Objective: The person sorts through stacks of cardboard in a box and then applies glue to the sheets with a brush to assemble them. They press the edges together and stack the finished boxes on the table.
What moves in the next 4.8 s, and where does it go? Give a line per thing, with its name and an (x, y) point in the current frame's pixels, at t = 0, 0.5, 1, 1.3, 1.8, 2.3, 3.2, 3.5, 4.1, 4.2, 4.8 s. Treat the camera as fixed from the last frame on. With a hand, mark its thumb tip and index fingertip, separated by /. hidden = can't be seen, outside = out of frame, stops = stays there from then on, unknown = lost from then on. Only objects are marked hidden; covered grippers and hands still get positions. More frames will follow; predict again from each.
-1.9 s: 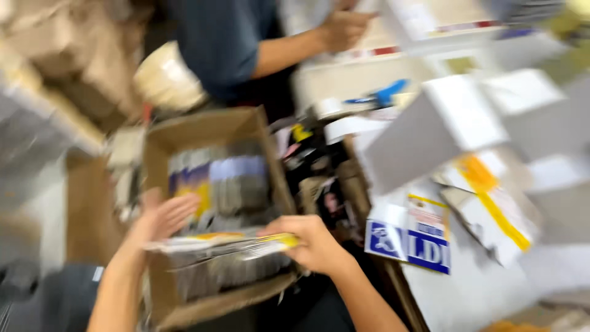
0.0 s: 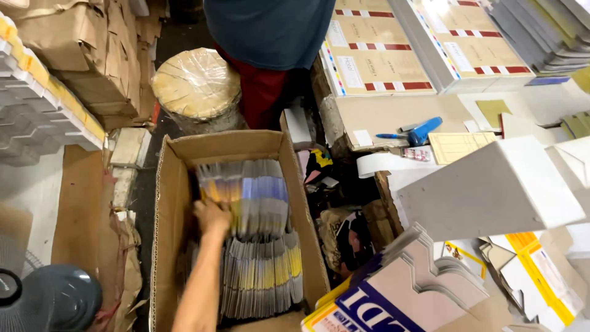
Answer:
bundle of flat blue, white and yellow LDI cartons: hidden hidden (370, 279) (323, 285) (272, 292) (258, 287) (262, 213) (208, 217) (194, 217) (182, 227) hidden
left hand: (222, 199)/(203, 200) (216, 190)/(202, 189) (208, 196)/(190, 195) (222, 209)/(219, 212) (245, 286)/(248, 262) (255, 307)/(251, 280) (250, 206)/(220, 206) (246, 210)/(218, 209) (245, 219)/(222, 217) (244, 220)/(221, 217) (227, 219)/(200, 213)

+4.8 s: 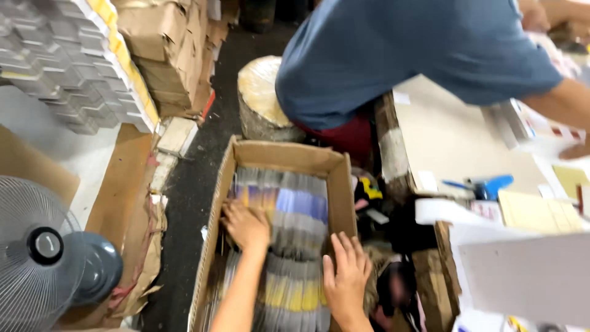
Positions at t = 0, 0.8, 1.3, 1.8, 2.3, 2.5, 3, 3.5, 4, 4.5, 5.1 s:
left hand: (263, 208)/(238, 197) (250, 183)/(231, 166) (256, 230)/(224, 230) (230, 244)/(226, 240) (235, 233)/(227, 221) (250, 244)/(250, 214) (251, 233)/(259, 201) (281, 197)/(255, 175) (248, 186)/(233, 185) (238, 177)/(239, 178) (292, 205)/(280, 183)
right hand: (321, 253)/(327, 235) (323, 278)/(320, 256) (325, 281)/(319, 255) (327, 276)/(321, 255) (328, 278)/(323, 258) (328, 279)/(323, 258) (325, 280)/(320, 259) (322, 277)/(317, 259) (322, 281)/(317, 258) (322, 283)/(319, 263) (327, 281)/(323, 261)

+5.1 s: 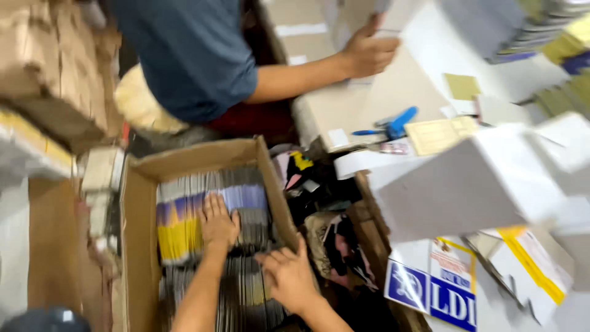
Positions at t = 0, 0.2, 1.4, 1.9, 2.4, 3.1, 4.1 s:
bundle of flat white cartons with yellow-orange band: (527, 261) (527, 261) (506, 230) (524, 233) outside outside outside
left hand: (235, 212)/(217, 195) (233, 203)/(218, 185) (518, 226)/(504, 186) (539, 228)/(508, 190) outside outside outside
right hand: (271, 273)/(262, 256) (278, 289)/(270, 275) unknown

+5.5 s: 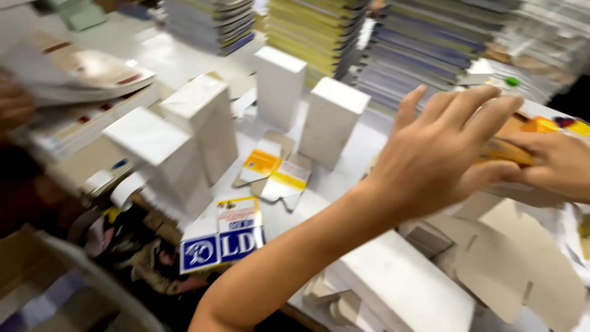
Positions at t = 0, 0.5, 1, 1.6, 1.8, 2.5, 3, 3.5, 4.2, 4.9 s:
bundle of flat white cartons with yellow-orange band: (507, 159) hidden hidden (73, 247) (89, 230) (55, 233) (67, 235) (51, 250) (20, 262) (60, 284)
left hand: (456, 183)/(465, 123) outside outside outside outside (88, 308)/(84, 301) (118, 297)/(108, 289) (92, 307)/(88, 298) (73, 305)/(66, 293) (32, 280)/(35, 286)

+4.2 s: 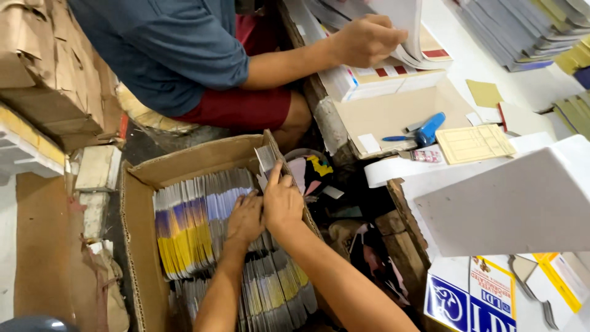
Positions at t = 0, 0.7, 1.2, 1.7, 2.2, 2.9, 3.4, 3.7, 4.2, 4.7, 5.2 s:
bundle of flat white cartons with yellow-orange band: (271, 166) (267, 192) (268, 191) (275, 193) (276, 200) (267, 204) (269, 201) (270, 199) (271, 203) (267, 200) (267, 214)
left hand: (265, 214)/(264, 200) (258, 179)/(250, 180) (261, 186)/(254, 174) (272, 177)/(256, 170) (281, 202)/(276, 194) (278, 183)/(276, 172) (265, 188)/(243, 167) (268, 197)/(251, 184) (275, 190)/(253, 178) (261, 186)/(255, 181) (267, 186)/(264, 177)
right hand: (274, 198)/(284, 161) (293, 218)/(305, 184) (299, 211)/(302, 192) (299, 211)/(302, 192) (300, 212)/(303, 196) (304, 217)/(304, 196) (302, 222)/(303, 202) (303, 219)/(303, 201) (302, 220)/(304, 202) (303, 224)/(304, 204) (303, 219)/(305, 203)

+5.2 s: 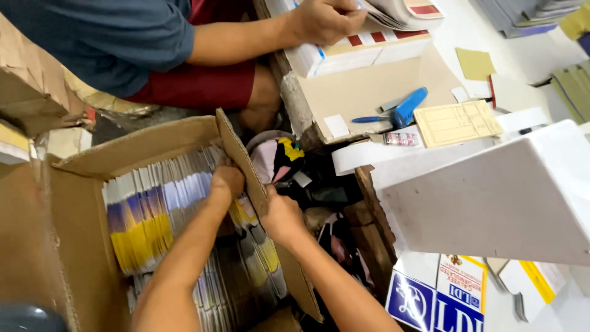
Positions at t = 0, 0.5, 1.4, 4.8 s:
bundle of flat white cartons with yellow-orange band: (533, 284) (533, 284) (533, 284) outside
left hand: (237, 168)/(235, 159) (237, 189)/(230, 175) (244, 179)/(230, 159) outside

